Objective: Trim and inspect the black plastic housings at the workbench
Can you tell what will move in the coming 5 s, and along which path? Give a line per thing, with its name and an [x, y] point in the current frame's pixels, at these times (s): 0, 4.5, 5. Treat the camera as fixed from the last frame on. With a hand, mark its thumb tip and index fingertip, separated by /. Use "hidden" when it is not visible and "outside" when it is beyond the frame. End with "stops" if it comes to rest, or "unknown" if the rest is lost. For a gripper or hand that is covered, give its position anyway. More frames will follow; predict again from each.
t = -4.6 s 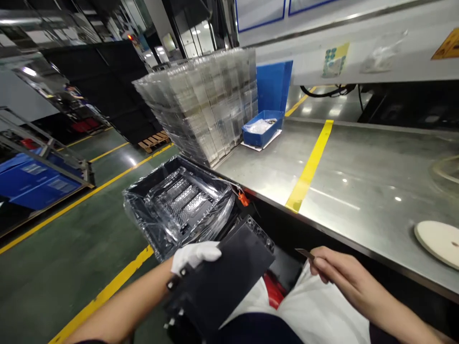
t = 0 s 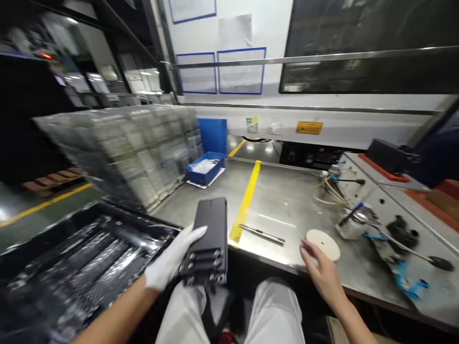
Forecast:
black plastic housing: hidden [209, 312] [198, 298]
metal trimming knife: [262, 234] [232, 263] [207, 313]
right hand: [297, 248]/[295, 241] [235, 260]/[244, 278] [212, 319]/[213, 327]

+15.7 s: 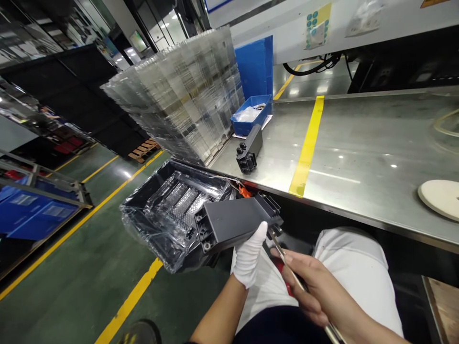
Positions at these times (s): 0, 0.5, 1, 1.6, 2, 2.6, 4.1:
metal trimming knife: [301, 285] [300, 256] [287, 253] [295, 252] [293, 259] [284, 251] [294, 250]
right hand: [278, 253]/[279, 268] [302, 268]/[287, 250] [312, 276]/[282, 259] [310, 269]/[287, 250] [307, 271]/[287, 251] [311, 271]/[286, 248] [314, 259]/[291, 249]

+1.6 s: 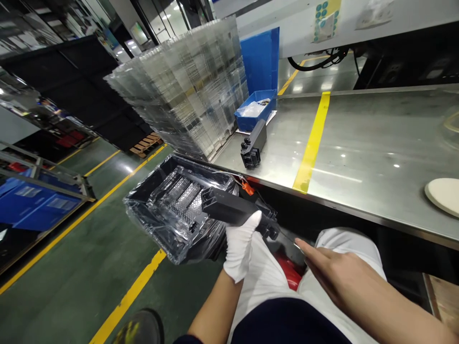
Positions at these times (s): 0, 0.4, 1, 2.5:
metal trimming knife: [298, 247] [297, 253] [287, 245] [297, 245]
right hand: [314, 263]/[291, 244] [310, 264]/[290, 246] [315, 265]/[290, 242] [318, 253]/[294, 244]

